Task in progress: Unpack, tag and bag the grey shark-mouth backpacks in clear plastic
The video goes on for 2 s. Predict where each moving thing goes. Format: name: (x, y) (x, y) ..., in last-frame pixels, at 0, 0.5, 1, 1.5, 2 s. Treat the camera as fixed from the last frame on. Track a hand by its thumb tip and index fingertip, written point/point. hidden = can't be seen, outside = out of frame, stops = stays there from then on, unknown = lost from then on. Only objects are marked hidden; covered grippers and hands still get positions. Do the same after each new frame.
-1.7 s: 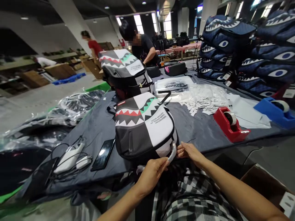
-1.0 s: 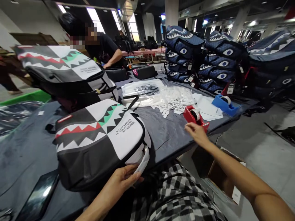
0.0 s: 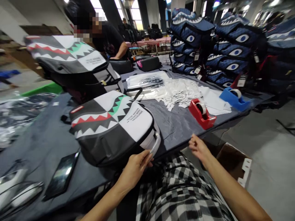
left hand: (155, 154)/(154, 160) (161, 163)/(155, 160) (153, 155)/(159, 154) (153, 156)/(157, 153) (152, 156)/(155, 150)
right hand: (191, 132)/(194, 139) (156, 156)/(159, 161) (150, 156)/(152, 157) (155, 160)/(153, 160) (159, 149)/(162, 154)

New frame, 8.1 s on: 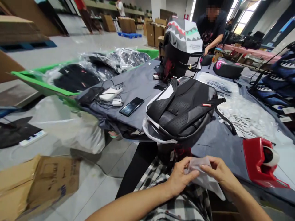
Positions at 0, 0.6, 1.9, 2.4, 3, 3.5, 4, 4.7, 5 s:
translucent white wrapping sheet: (204, 174) (206, 171) (224, 189) (188, 156) (185, 153) (185, 153) (174, 150) (177, 147) (177, 147)
red hang tag: (183, 153) (183, 153) (178, 174) (183, 163) (179, 169) (176, 166) (170, 168) (173, 167) (175, 170)
left hand: (199, 171)/(197, 164) (173, 154)/(173, 150) (185, 155)/(179, 151) (185, 165)/(188, 166) (173, 145)/(178, 145) (179, 146)/(178, 145) (176, 144)/(175, 142) stops
right hand: (201, 165)/(201, 167) (207, 162)/(205, 165) (218, 162)/(215, 168) (183, 140)/(191, 149) (182, 145)/(186, 148) (186, 141)/(186, 142) (177, 146)/(176, 147) (180, 150)/(177, 148) (180, 142)/(181, 144)

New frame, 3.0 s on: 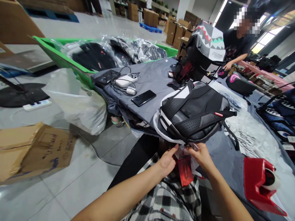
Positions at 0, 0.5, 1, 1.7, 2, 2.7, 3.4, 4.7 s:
translucent white wrapping sheet: (189, 157) (189, 157) (180, 151) (182, 149) (182, 149) (183, 148) (185, 152) (188, 158)
red hang tag: (186, 171) (183, 167) (179, 168) (182, 167) (183, 171) (184, 173) (187, 170) (200, 177)
left hand: (180, 146)/(182, 147) (185, 148)/(182, 147) (183, 146)/(181, 144) (184, 147)/(182, 144) (183, 146)/(180, 145) (186, 149)/(184, 149) (186, 150)/(186, 147) (191, 153)/(183, 150)
right hand: (187, 148)/(190, 152) (194, 145)/(192, 146) (184, 148)/(182, 149) (186, 152)/(184, 150) (186, 145)/(187, 147) (183, 149)/(183, 151) (189, 146)/(187, 152) (288, 212)/(285, 220)

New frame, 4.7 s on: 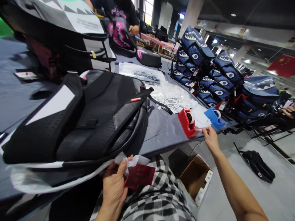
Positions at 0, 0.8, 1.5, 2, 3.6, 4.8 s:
grey shark-mouth backpack: (85, 120) (85, 120) (85, 120) (85, 120) (127, 127) (101, 108)
translucent white wrapping sheet: (131, 162) (126, 161) (126, 164) (124, 163) hidden hidden
red hang tag: (140, 176) (135, 179) (136, 179) (133, 181) hidden hidden
left hand: (128, 158)/(124, 158) (125, 160)/(123, 157) (120, 157)/(124, 160) (118, 156)/(119, 156) (54, 76)/(52, 81) (14, 35)/(8, 49)
right hand: (200, 127)/(201, 131) (123, 154)/(130, 155) (129, 153)/(127, 156) (122, 158)/(130, 162) (125, 117)/(123, 117) (52, 68)/(53, 69)

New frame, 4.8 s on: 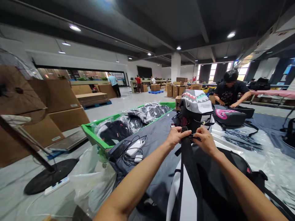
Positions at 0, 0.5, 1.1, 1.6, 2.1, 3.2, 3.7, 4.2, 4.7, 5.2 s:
grey shark-mouth backpack: (214, 187) (221, 201) (221, 196) (228, 212) outside (225, 220) (214, 214) (213, 198) (210, 195) (208, 181)
left hand: (191, 132)/(185, 134) (211, 149)/(205, 148) (253, 185)/(255, 185) (254, 179)/(255, 170) (236, 179)/(233, 178) (202, 166)/(203, 159) (206, 160)/(205, 155) (217, 170)/(216, 160) (215, 167)/(211, 157) (212, 163)/(210, 155)
right hand: (192, 140)/(191, 140) (237, 219)/(233, 218) (251, 172)/(253, 173) (287, 171)/(290, 176) (225, 144)/(230, 142) (226, 177)/(224, 169) (219, 165)/(218, 160) (230, 166)/(222, 154) (227, 164)/(222, 156) (192, 146)/(192, 143)

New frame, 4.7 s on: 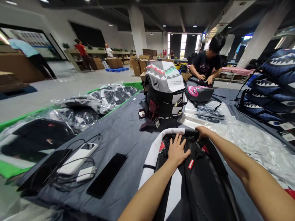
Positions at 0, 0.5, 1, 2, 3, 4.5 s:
grey shark-mouth backpack: (187, 181) (184, 170) (185, 179) (185, 188) (193, 214) (185, 175)
left hand: (190, 149)/(186, 139) (187, 146)/(185, 137) (180, 135)/(182, 134) unknown
right hand: (200, 140)/(196, 133) (166, 131)/(166, 128) (177, 175)/(182, 177) outside (191, 157)/(187, 147) (203, 120)/(206, 123)

